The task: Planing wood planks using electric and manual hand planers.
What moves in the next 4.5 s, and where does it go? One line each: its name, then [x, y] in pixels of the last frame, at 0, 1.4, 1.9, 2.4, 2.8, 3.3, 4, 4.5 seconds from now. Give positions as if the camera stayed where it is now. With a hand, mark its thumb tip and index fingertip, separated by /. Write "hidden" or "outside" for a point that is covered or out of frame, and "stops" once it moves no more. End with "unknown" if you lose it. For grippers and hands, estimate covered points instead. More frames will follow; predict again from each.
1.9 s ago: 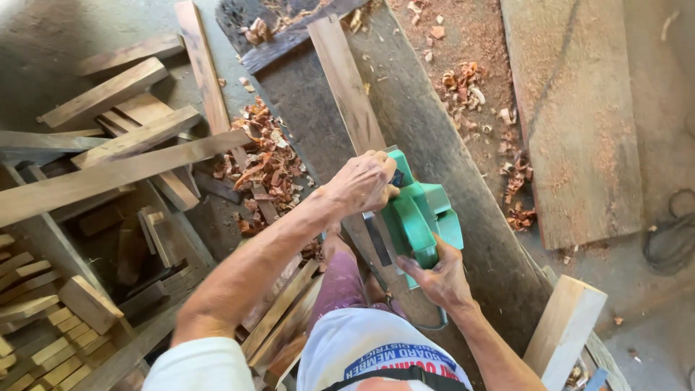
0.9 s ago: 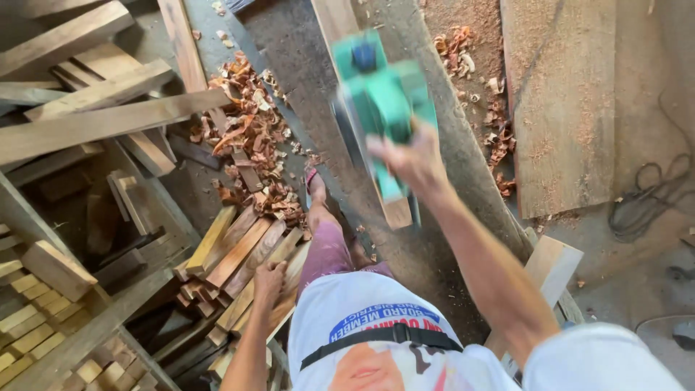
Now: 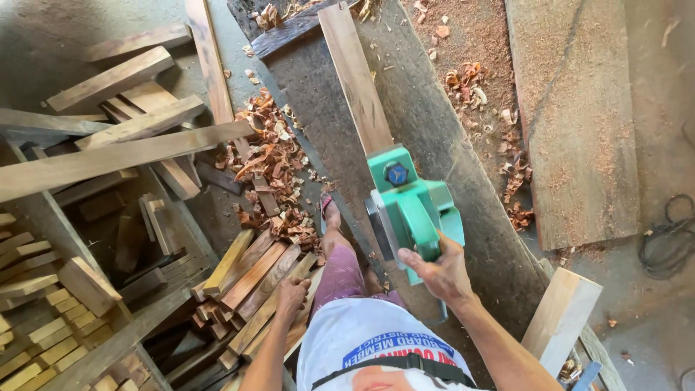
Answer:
green electric planer: [414, 215] [487, 212] [505, 279] [514, 281] [519, 283] [514, 285] [506, 285] [435, 250]
light wooden plank with nail holes: [370, 122] [370, 122] [378, 157] [374, 176] [386, 152] [383, 148] [379, 149] [374, 129]
left hand: [309, 281]/[310, 287] [385, 218]/[361, 201] [412, 234]/[378, 192] [380, 234]/[382, 198] [316, 164]/[389, 175] [303, 153]/[386, 177] [416, 222]/[377, 206] [324, 240]/[327, 253]
right hand: [401, 253]/[409, 241] [483, 232]/[493, 229] [495, 292]/[501, 292] [500, 291]/[508, 293] [505, 294]/[511, 292] [501, 294]/[508, 293] [493, 299]/[499, 296] [426, 291]/[434, 276]

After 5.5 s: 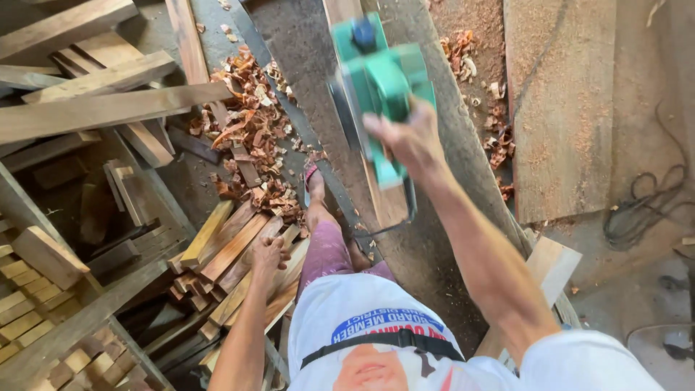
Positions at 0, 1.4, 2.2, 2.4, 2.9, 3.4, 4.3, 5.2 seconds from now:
green electric planer: [382, 92] [353, 28] [479, 255] [486, 254] [490, 265] [493, 262] [490, 257] [450, 242]
light wooden plank with nail holes: [387, 201] [387, 201] [364, 97] [376, 114] [402, 157] [399, 128] [348, 123] [359, 111]
left hand: [282, 241]/[283, 245] [290, 205]/[289, 211] [407, 199]/[352, 169] [400, 209]/[377, 174] [327, 168]/[398, 169] [311, 129]/[390, 151] [360, 201]/[357, 202] [364, 161]/[339, 144]
right hand: [365, 121]/[374, 111] outside/[345, 24] [469, 268]/[474, 270] [474, 267]/[479, 265] [478, 276]/[483, 277] [479, 274]/[483, 274] [479, 277]/[485, 278] [446, 286]/[454, 273]

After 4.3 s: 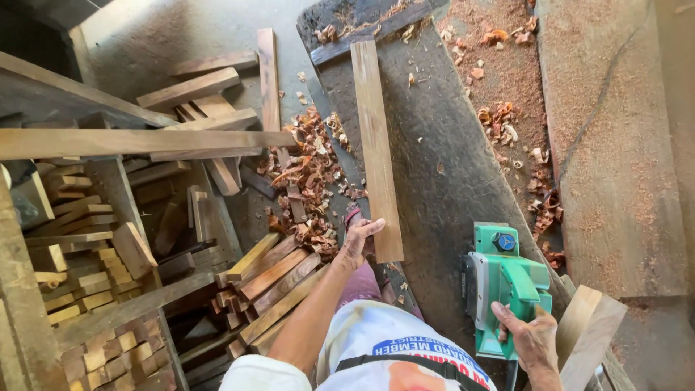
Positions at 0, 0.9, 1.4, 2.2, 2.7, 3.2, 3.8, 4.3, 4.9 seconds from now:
green electric planer: [507, 287] [463, 262] [423, 248] [393, 137] [371, 57] [474, 157] [524, 289] [498, 283] [503, 288]
light wooden plank with nail holes: [376, 150] [386, 142] [386, 142] [386, 142] [386, 142] [386, 142] [389, 142] [385, 144] [387, 128]
left hand: [382, 221]/[380, 224] [387, 182]/[368, 171] [319, 278]/[322, 286] [319, 236]/[321, 239] [316, 204]/[318, 207] [367, 149]/[389, 120] [406, 155]/[381, 140] [399, 239]/[363, 199] [330, 154]/[397, 163]
right hand: [495, 306]/[503, 310] [456, 304]/[467, 295] [411, 293]/[420, 280] [380, 162]/[390, 164] [355, 74]/[366, 77] [470, 175]/[479, 175] [508, 305]/[517, 309] [487, 296]/[496, 300] [490, 296]/[500, 299]

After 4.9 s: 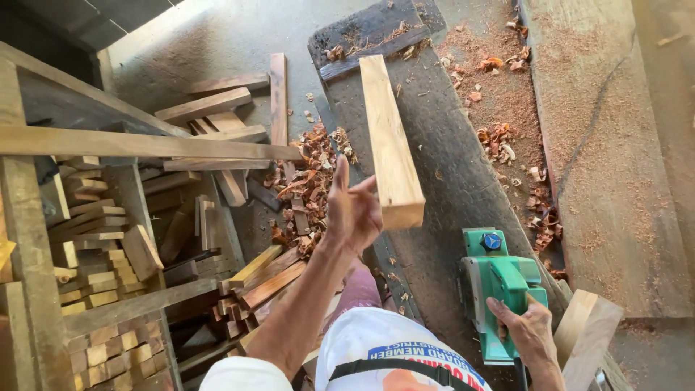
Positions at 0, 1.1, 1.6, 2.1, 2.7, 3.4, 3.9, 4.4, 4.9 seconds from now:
green electric planer: [503, 293] [499, 291] [503, 287] [501, 290] [497, 286] [489, 256] [483, 245] [480, 249] [501, 311]
light wooden plank with nail holes: [388, 136] [381, 159] [379, 166] [378, 167] [376, 165] [378, 140] [393, 124] [361, 118] [416, 124]
left hand: [336, 159]/[397, 169] [384, 217]/[387, 215] [360, 221]/[388, 234] [363, 220]/[376, 220] [382, 224]/[382, 226] [390, 186]/[352, 161] [404, 159]/[363, 136] [374, 153]/[342, 130] [424, 155]/[395, 127]
right hand: [490, 302]/[500, 305] [488, 302]/[497, 306] [493, 303]/[504, 304] [493, 305]/[502, 305] [513, 291]/[499, 288] [475, 255]/[481, 262] [462, 246]/[475, 251] [464, 244]/[472, 258] [483, 309]/[494, 314]

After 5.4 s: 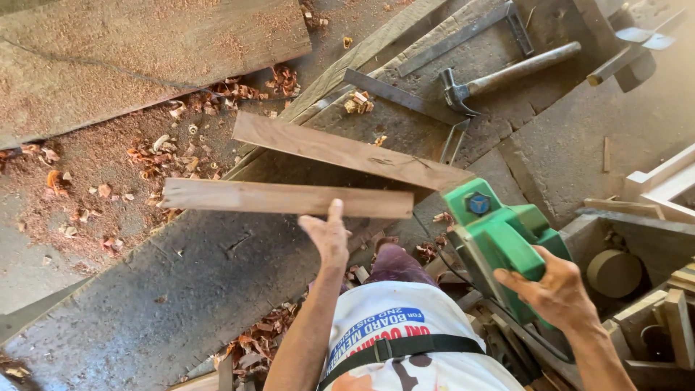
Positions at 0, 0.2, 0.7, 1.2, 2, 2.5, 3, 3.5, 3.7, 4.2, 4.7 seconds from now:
green electric planer: [506, 250] [533, 244] [553, 252] [385, 265] [302, 289] [302, 289] [302, 289] [305, 291] [299, 295] [297, 304] [295, 308]
light wooden plank with nail holes: [288, 199] [382, 241] stops
wooden plank with dark knot: [353, 153] [353, 153] [336, 97] [104, 345] [145, 389] outside outside outside outside outside outside
metal try square: [407, 100] [407, 100] [452, 27] [454, 60] [454, 60] hidden hidden hidden hidden hidden hidden
left hand: [338, 203]/[304, 211] [370, 199]/[363, 182] [333, 110]/[337, 78] [146, 348]/[118, 372] [238, 372]/[222, 385] [269, 379]/outside [268, 379]/outside outside outside [286, 372]/[274, 389] [317, 388]/[310, 361]
right hand: [500, 274]/[512, 266] [529, 271]/[542, 256] [556, 298]/[568, 265] [400, 329]/[390, 289] [364, 241]/[371, 233] unknown

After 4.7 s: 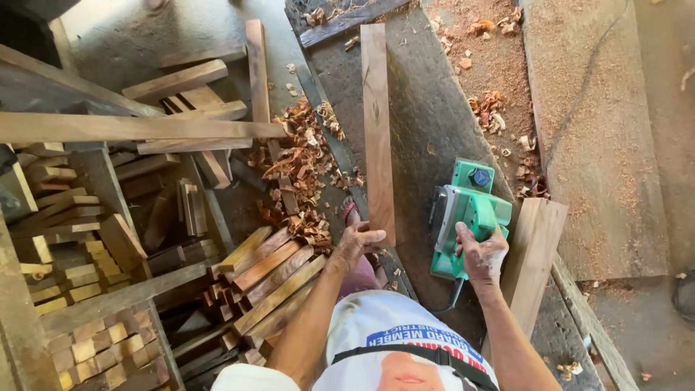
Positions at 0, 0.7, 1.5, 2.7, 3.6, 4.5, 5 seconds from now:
green electric planer: [468, 217] [468, 216] [467, 213] [472, 218] [466, 219] [435, 224] [398, 188]
wooden plank with dark knot: [377, 136] [383, 129] [385, 131] [395, 92] [371, 135] stops
left hand: [380, 233]/[382, 224] [387, 230]/[355, 216] [361, 202]/[378, 211] [373, 120]/[399, 127] [359, 196]/[369, 195] [353, 191]/[345, 183] [312, 250]/[312, 248]
right hand: [459, 224]/[465, 225] [459, 222]/[465, 223] [458, 219]/[463, 218] [460, 222]/[467, 224] [454, 223]/[463, 218] [428, 245]/[436, 240] [382, 210]/[391, 201]

